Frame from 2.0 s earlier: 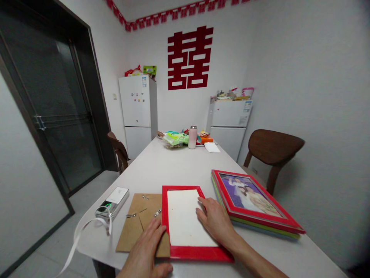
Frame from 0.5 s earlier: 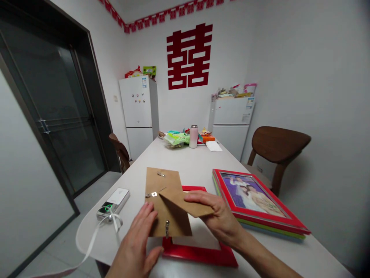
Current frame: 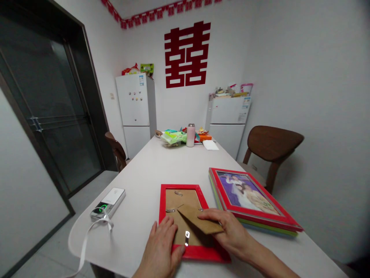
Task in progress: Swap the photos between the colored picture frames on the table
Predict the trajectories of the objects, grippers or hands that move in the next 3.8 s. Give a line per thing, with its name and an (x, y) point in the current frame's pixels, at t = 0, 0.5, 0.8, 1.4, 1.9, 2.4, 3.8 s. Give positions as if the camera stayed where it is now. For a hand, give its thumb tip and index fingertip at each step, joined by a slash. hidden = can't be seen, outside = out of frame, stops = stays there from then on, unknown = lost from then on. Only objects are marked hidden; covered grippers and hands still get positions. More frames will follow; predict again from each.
left hand: (181, 248)/(179, 227) (188, 258)/(182, 229) (184, 262)/(181, 238) (182, 260)/(180, 232) (182, 261)/(181, 235) (182, 261)/(180, 231) (180, 261)/(179, 225)
right hand: (211, 227)/(197, 219) (205, 234)/(197, 220) (201, 214)/(198, 213) (201, 214)/(196, 211) (201, 208)/(199, 216) (189, 241)/(183, 242) (169, 208)/(171, 214)

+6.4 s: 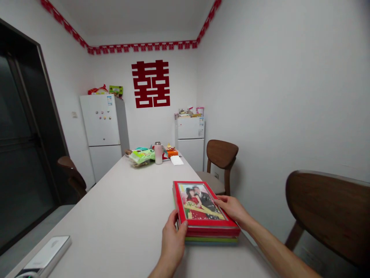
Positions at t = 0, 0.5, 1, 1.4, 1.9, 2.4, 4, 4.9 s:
red picture frame: (200, 203) (178, 204) (142, 197) (133, 201) (133, 201) (133, 201) outside outside
photo of couple in red dress and dark suit: (199, 202) (178, 201) (143, 195) (134, 199) stops
red picture frame with purple photo: (205, 232) (180, 229) (143, 218) (139, 198) stops
green picture frame: (207, 240) (182, 237) (143, 225) (123, 230) stops
left hand: (187, 219)/(181, 208) (164, 222)/(162, 212) (131, 222)/(127, 208) (126, 205)/(115, 187) (131, 207)/(131, 196) (125, 208)/(135, 234) outside unknown
right hand: (211, 199)/(210, 200) (193, 205)/(189, 211) (160, 192)/(161, 191) (149, 196)/(155, 174) (150, 198)/(148, 191) (145, 200)/(147, 222) (174, 252)/(167, 231) (170, 254)/(164, 251)

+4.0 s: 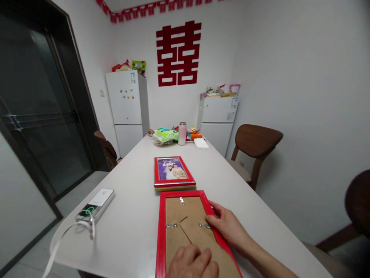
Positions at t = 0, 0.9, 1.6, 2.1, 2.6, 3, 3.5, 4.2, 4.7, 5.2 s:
red picture frame: (191, 234) (185, 231) (183, 229) (183, 229) (183, 229) (183, 229) (183, 229) (183, 229) (189, 231) (192, 228)
brown backing board with stand: (190, 231) (184, 228) (180, 227) (180, 227) (180, 227) (180, 227) (180, 227) (142, 227) (138, 232) (123, 222)
photo of couple in red dress and dark suit: (172, 166) (172, 166) (172, 166) (172, 166) (172, 166) (172, 166) (172, 166) (172, 166) (188, 227) (190, 220)
right hand: (207, 216)/(198, 200) (201, 217)/(194, 215) (173, 219)/(169, 218) (176, 202)/(174, 203) (181, 213)/(173, 206) (182, 253)/(177, 250) (188, 234)/(179, 216) (184, 216)/(180, 204) (207, 214)/(201, 200) (206, 205)/(210, 190)

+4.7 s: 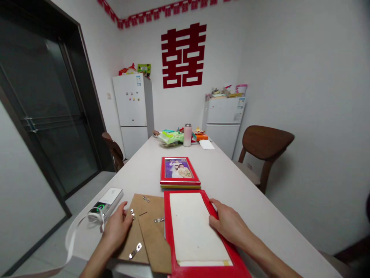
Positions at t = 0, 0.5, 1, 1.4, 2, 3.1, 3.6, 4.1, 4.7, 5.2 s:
photo of couple in red dress and dark suit: (195, 227) (197, 219) (184, 206) (160, 221) (164, 224) (167, 219) (178, 215) (222, 226) (205, 224) (201, 223)
left hand: (133, 213)/(129, 202) (210, 260)/(198, 217) (183, 241)/(185, 210) (147, 227)/(139, 212) (148, 226)/(144, 213) (159, 218)/(159, 217) (164, 211)/(164, 207) (204, 233)/(208, 230) (182, 249)/(182, 224) (198, 276)/(194, 237)
right hand: (214, 214)/(208, 201) (214, 206)/(217, 191) (211, 206)/(212, 190) (217, 210)/(212, 196) (214, 211)/(211, 202) (184, 213)/(175, 204) (198, 203)/(190, 196) unknown

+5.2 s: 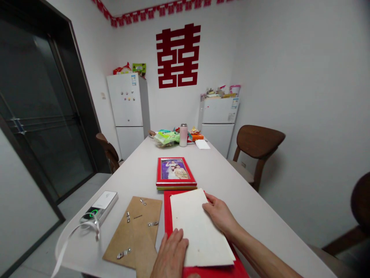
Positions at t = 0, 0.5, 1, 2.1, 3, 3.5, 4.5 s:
brown backing board with stand: (136, 229) (136, 229) (136, 229) (136, 233) (190, 226) stops
left hand: outside/(190, 240) outside/(192, 240) outside/(192, 241) outside/(120, 249) (189, 264)/(182, 237) outside/(189, 246) outside/(187, 253)
right hand: (203, 207)/(195, 192) (200, 207)/(197, 197) (197, 212)/(195, 202) outside/(140, 238) (218, 256)/(202, 232) (210, 218)/(204, 217) (201, 249)/(193, 249)

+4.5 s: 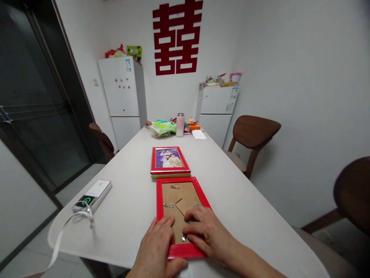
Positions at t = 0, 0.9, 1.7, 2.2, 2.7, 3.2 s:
red picture frame: (184, 214) (184, 214) (184, 214) (186, 215) (228, 201) (243, 183)
brown backing board with stand: (183, 212) (183, 212) (183, 212) (185, 213) (219, 197) hidden
left hand: (181, 263)/(178, 236) (179, 265)/(178, 235) (177, 268)/(176, 242) (188, 263)/(184, 237) (228, 241)/(208, 217) (233, 200)/(223, 184)
right hand: (190, 232)/(183, 232) (168, 204)/(166, 208) (175, 184)/(176, 187) (197, 180)/(193, 179) (214, 197)/(203, 196) (249, 175)/(247, 173)

